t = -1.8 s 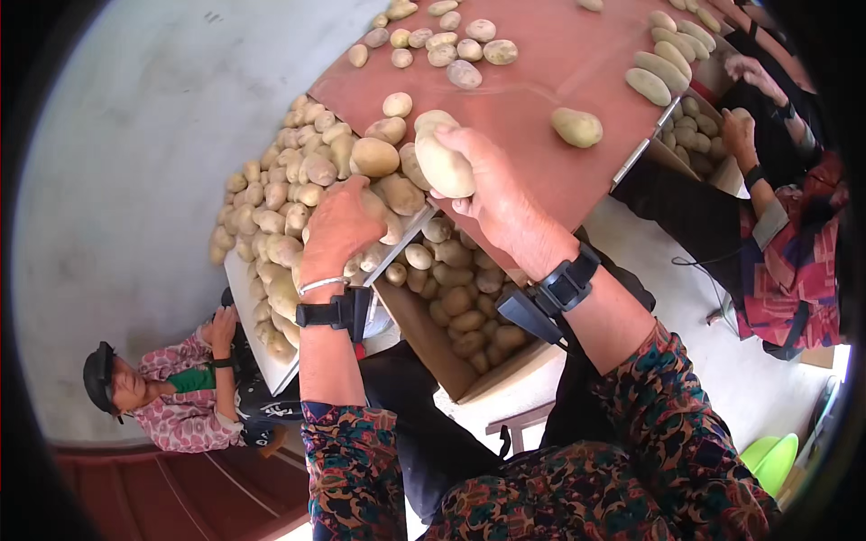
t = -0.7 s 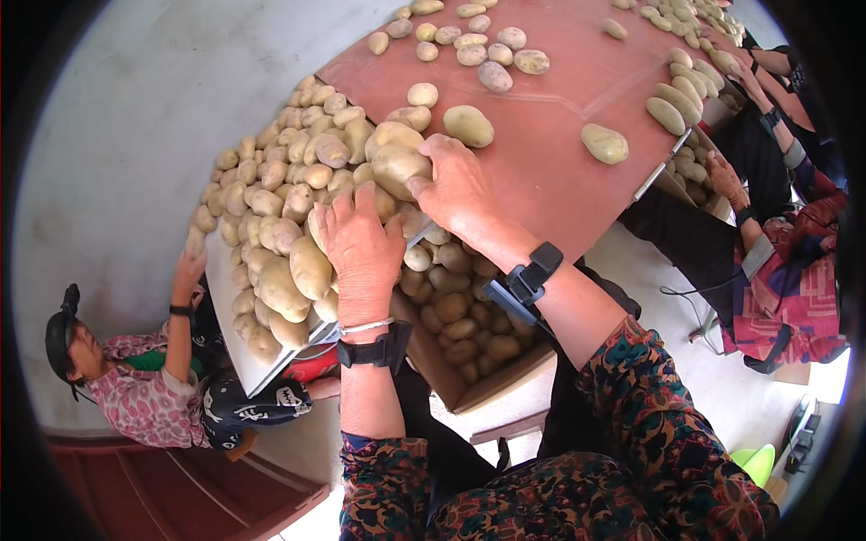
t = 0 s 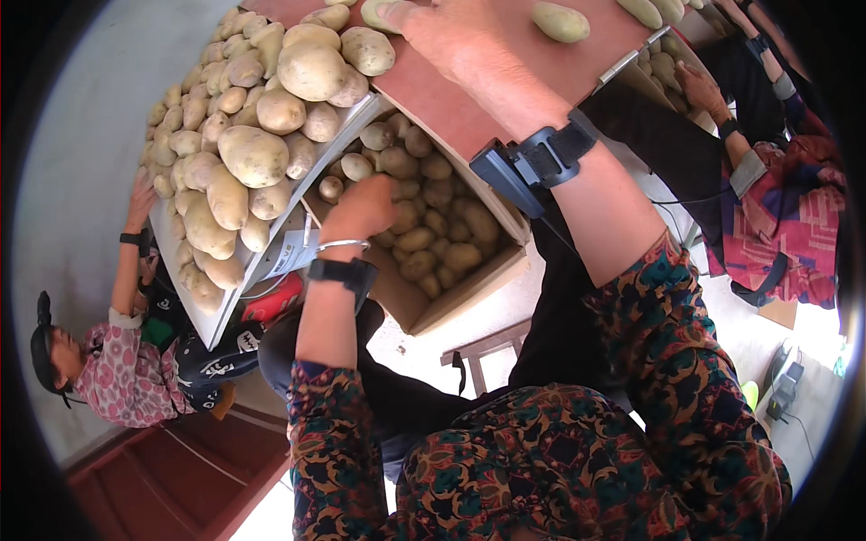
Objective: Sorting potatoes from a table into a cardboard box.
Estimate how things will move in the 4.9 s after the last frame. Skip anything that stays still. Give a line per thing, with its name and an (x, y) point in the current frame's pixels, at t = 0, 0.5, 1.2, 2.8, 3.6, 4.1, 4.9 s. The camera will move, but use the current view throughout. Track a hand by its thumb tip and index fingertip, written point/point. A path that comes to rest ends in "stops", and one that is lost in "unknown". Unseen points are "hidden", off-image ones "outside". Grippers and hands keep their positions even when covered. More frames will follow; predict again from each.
yellowish oval potato: hidden hidden hidden (406, 29) (346, 8) stops
pinkish tan potato: hidden hidden hidden (376, 153) (375, 134) (436, 52) (416, 38)
left hand: (394, 209)/(392, 195) (420, 237)/(420, 221) (428, 230)/(413, 207) (392, 164)/(403, 159) (388, 163)/(406, 167) (384, 153)/(398, 164) (375, 160)/(394, 152)
right hand: (383, 10)/outside (387, 57)/(393, 53) (388, 81)/(384, 72) (383, 38)/outside (404, 140)/(396, 88) (436, 53)/(445, 47) (417, 69)/(446, 22)

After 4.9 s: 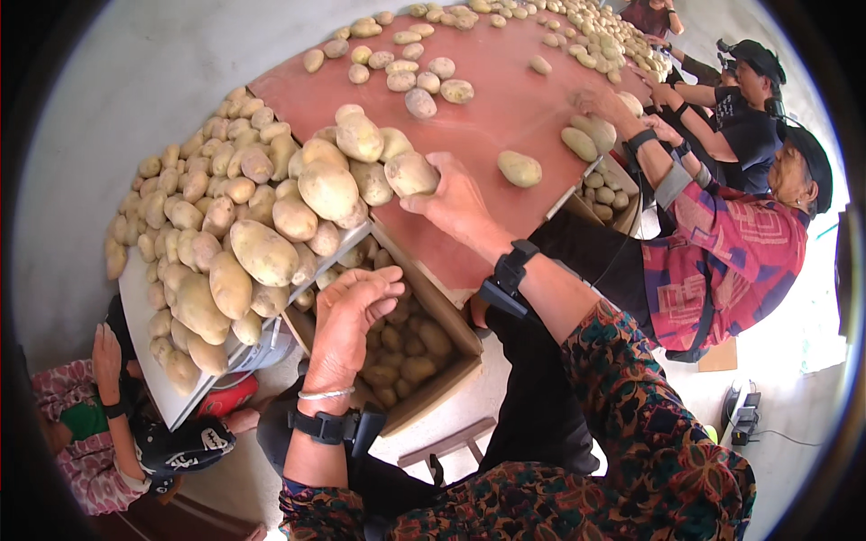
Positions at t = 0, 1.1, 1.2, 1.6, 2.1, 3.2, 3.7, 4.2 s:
large speckled potato: hidden hidden hidden hidden (378, 332) (380, 151) (368, 153) (353, 157)
left hand: (378, 281)/(391, 275) (343, 309)/(335, 292) (333, 308)/(326, 290) (317, 323)/(311, 303) (335, 329)/(335, 309) (343, 315)/(343, 299) (313, 301)/(319, 292) (309, 306)/(311, 305)
right hand: (407, 201)/(432, 159) (369, 344)/(383, 339) (395, 360)/(402, 350) (411, 379)/(414, 367) (389, 355)/(400, 316) (391, 179)/(399, 127) (364, 289)/(359, 262) (371, 375)/(368, 367)

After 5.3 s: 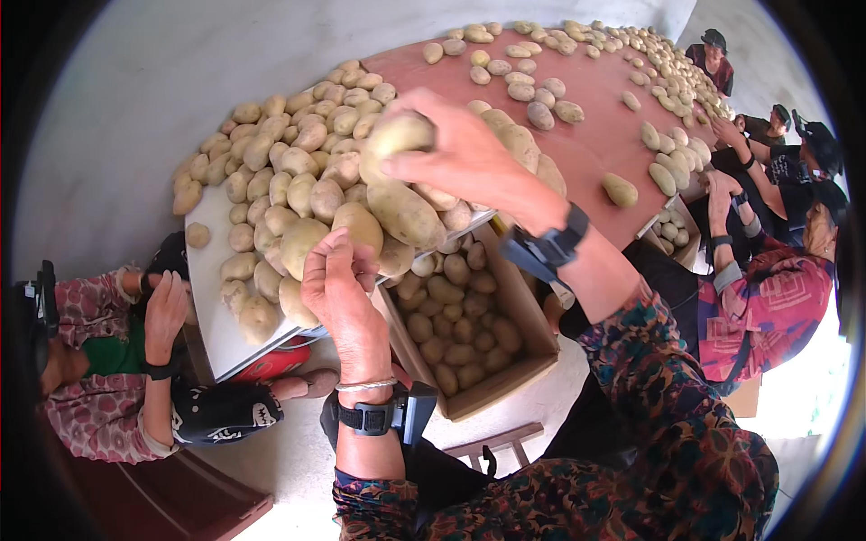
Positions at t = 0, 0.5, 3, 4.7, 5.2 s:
oblong yellow potato: (396, 142) (359, 168) stops
left hand: (345, 236)/(348, 232) (303, 245)/(306, 236) outside unknown
right hand: (398, 166)/(395, 130) (440, 169)/(442, 161) (698, 181)/(723, 144) (466, 275)/(465, 261) (446, 279)/(460, 266)

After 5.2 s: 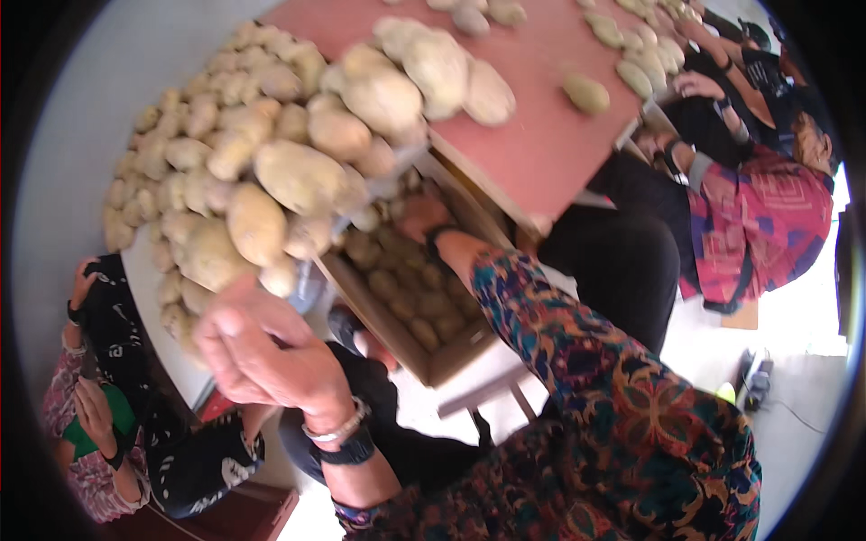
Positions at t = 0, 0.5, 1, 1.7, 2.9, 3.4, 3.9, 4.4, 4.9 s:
beige oval potato: hidden (408, 263) (299, 66) (291, 91) hidden (286, 128) stops
long pale potato: hidden hidden hidden hidden hidden hidden (342, 264) (357, 284) (241, 250)
left hand: (216, 309)/(249, 289) (204, 289)/(218, 270) (194, 290)/(208, 266) (182, 287)/(197, 262) (157, 280)/(165, 264) (154, 290)/(159, 266) (157, 281)/(162, 257) (168, 286)/(175, 266) (179, 293)/(183, 281)
right hand: (392, 230)/(406, 212) (418, 283)/(417, 250) (325, 72)/(317, 35) (269, 97)/(279, 69) (413, 305)/(409, 301) (418, 309)/(426, 290) (345, 283)/(319, 248) (374, 289)/(366, 271) (244, 295)/(217, 225)

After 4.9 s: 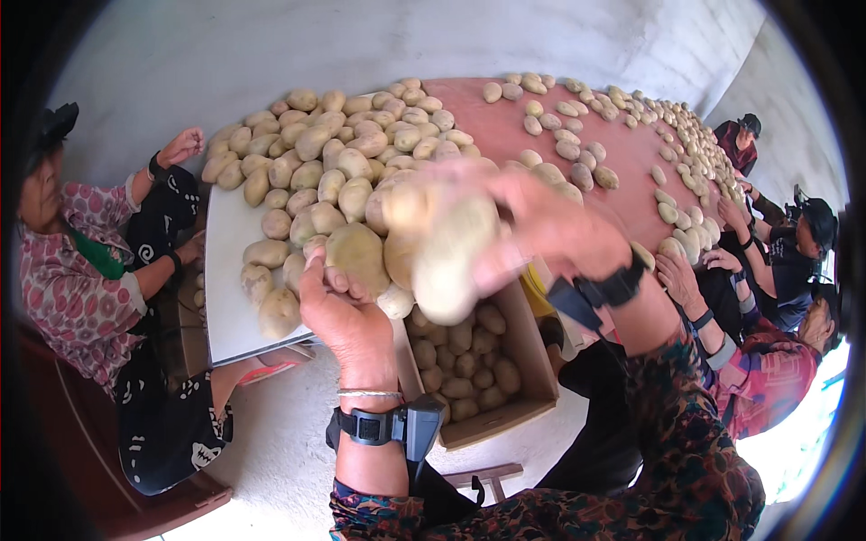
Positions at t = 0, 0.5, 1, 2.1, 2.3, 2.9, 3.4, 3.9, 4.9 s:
long pale potato: (453, 257) (340, 158) (336, 179) stops
roundish pale potato: hidden hidden hidden hidden hidden (456, 339) (399, 217) (288, 222) (298, 231)
left hand: (314, 254)/(320, 247) (311, 253)/(318, 246) (305, 263)/(311, 254) (316, 246)/(317, 235) (333, 255)/(327, 240) (355, 238)/(360, 232) (303, 268)/(306, 253) (251, 280)/(269, 259) (254, 279)/(273, 250)
right hand: (470, 285)/(436, 230) (364, 165)/(380, 140) (393, 154)/(400, 133) (412, 327)/(416, 308) (416, 324)/(423, 299) (453, 363)/(442, 343) (393, 264)/(383, 212) (321, 248)/(298, 235) (322, 175)/(306, 168)

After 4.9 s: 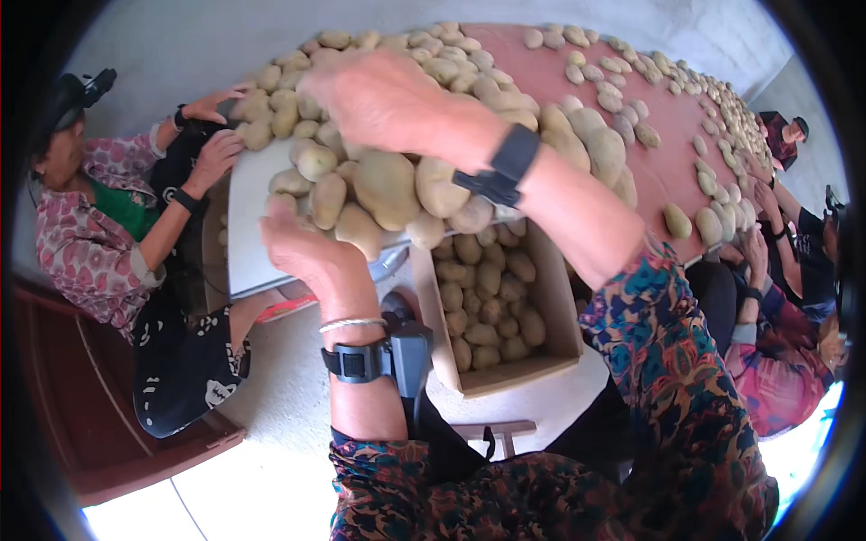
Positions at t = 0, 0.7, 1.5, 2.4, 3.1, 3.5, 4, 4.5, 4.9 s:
large blemished potato: hidden hidden hidden hidden hidden (541, 200) (507, 151) (430, 127) (429, 119)
left hand: (262, 211)/(284, 183) (450, 176)/(456, 156) (570, 300)/(570, 298) (575, 291)/(572, 292) (553, 223)/(549, 211) (382, 185)/(380, 169) (383, 184)/(382, 168) (304, 158)/(342, 147) (323, 147)/(354, 142)
right hand: (333, 103)/(317, 98) (518, 301)/(524, 292) (441, 279)/(441, 268) (456, 269)/(458, 251) (512, 299)/(506, 256) (537, 226)/(526, 172) (527, 160)/(506, 122) (427, 115)/(423, 114) (422, 131)/(458, 114)

